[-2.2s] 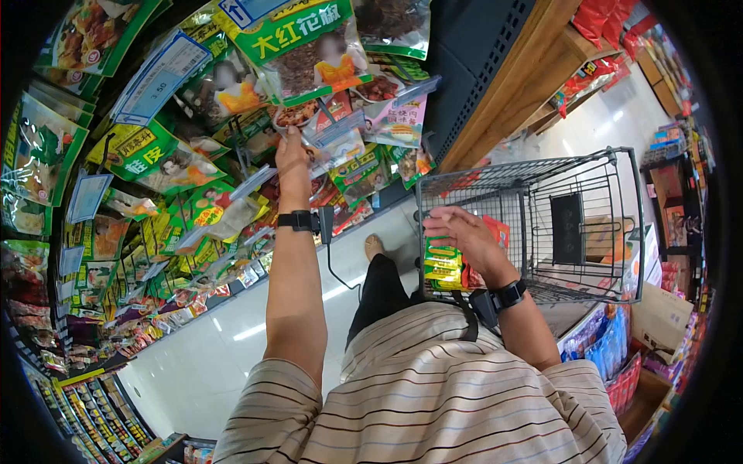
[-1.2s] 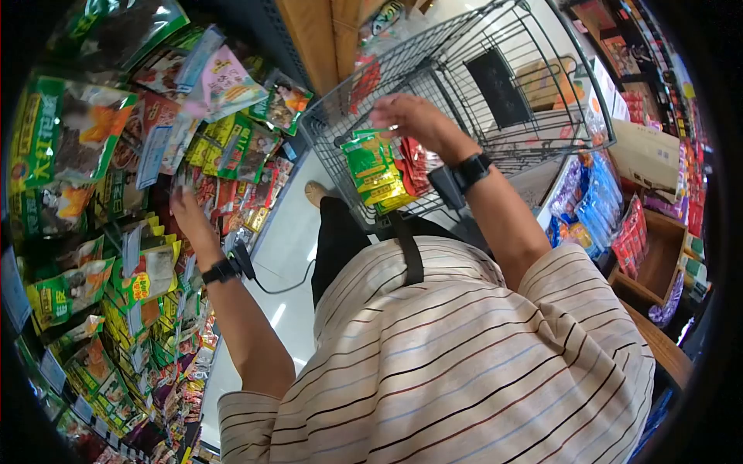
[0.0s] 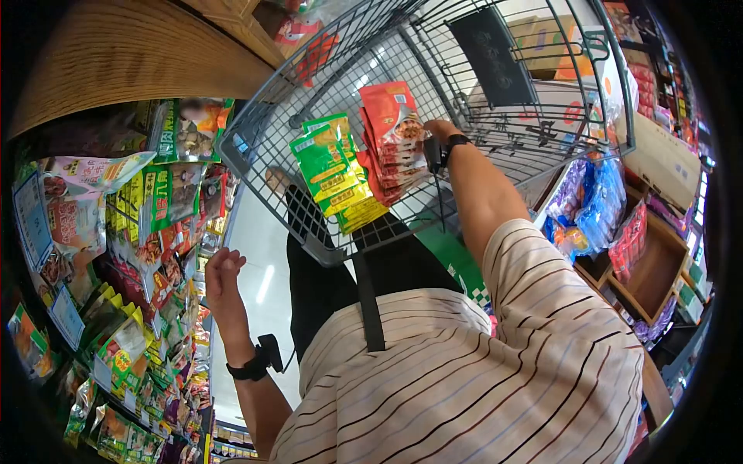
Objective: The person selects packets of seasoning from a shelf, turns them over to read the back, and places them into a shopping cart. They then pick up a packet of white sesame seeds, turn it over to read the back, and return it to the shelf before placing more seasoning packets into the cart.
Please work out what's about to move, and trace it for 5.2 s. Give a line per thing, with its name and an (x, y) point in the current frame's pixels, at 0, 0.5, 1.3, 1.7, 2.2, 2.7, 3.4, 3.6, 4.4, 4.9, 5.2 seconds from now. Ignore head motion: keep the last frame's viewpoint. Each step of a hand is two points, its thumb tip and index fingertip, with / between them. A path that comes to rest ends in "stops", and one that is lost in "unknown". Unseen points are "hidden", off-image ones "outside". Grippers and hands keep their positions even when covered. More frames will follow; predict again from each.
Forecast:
red and white mapo tofu seasoning packet: (391, 115) (390, 113) (390, 110) (392, 108) (389, 103) (390, 102) (385, 144) (381, 246) (215, 413) (226, 384) (233, 373)
left hand: (227, 261)/(227, 249) (235, 261)/(239, 251) (237, 254)/(241, 246) (240, 252)/(244, 245) (242, 250)/(247, 245) (240, 256)/(245, 249) (244, 269)/(242, 247) (254, 284)/(232, 244) (177, 392)/(168, 365) (189, 378)/(182, 349) (203, 374)/(194, 343)
right hand: (423, 130)/(426, 136) (418, 131)/(420, 138) (412, 139)/(418, 143) (405, 136)/(413, 139) (379, 132)/(395, 115) (373, 131)/(387, 114) (384, 125)/(394, 121) (381, 209)/(379, 189) (263, 402)/(228, 354) (272, 353)/(251, 335) (280, 335)/(258, 305)

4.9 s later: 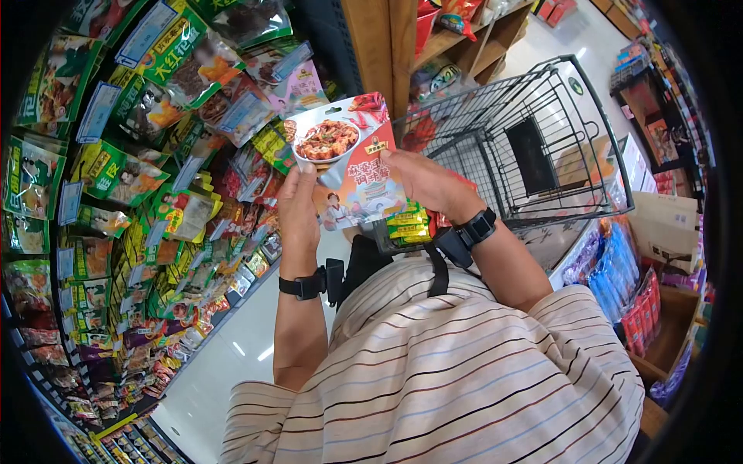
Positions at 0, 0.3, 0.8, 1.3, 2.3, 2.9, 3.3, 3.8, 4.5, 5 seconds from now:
red and white mapo tofu seasoning packet: (346, 161) (352, 162) (346, 166) (340, 166) (271, 162) (257, 141) (254, 137) (244, 124) (240, 112) (240, 112)
left hand: (309, 166)/(317, 157) (321, 169)/(326, 159) (320, 180)/(321, 165) (321, 184)/(321, 167) (254, 176)/(257, 166) (239, 156)/(242, 148) (235, 151)/(239, 143) (224, 130)/(229, 126) (255, 166)/(256, 163) (306, 201)/(310, 202)
right hand: (386, 153)/(369, 162) (392, 154)/(377, 159) (383, 155)/(369, 163) (377, 154)/(363, 162) (356, 165)/(346, 173) (340, 169)/(334, 179) (333, 175)/(327, 183) (334, 178)/(329, 184) (379, 156)/(369, 163) (415, 163)/(410, 169)

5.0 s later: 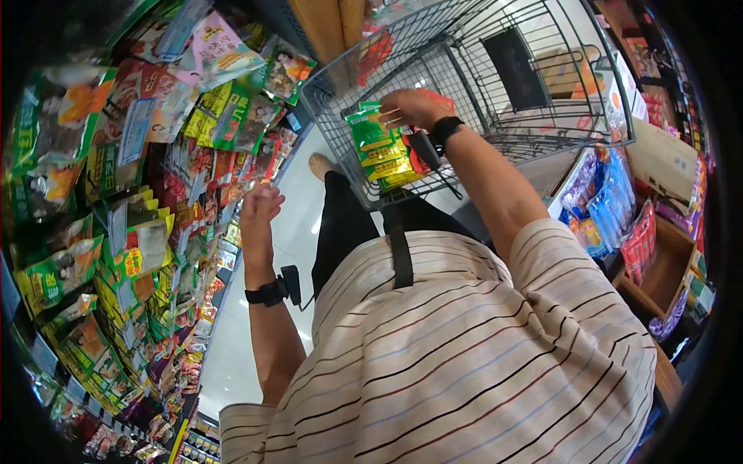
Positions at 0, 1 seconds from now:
right hand: (385, 99)/(379, 105) (385, 128)/(387, 136)

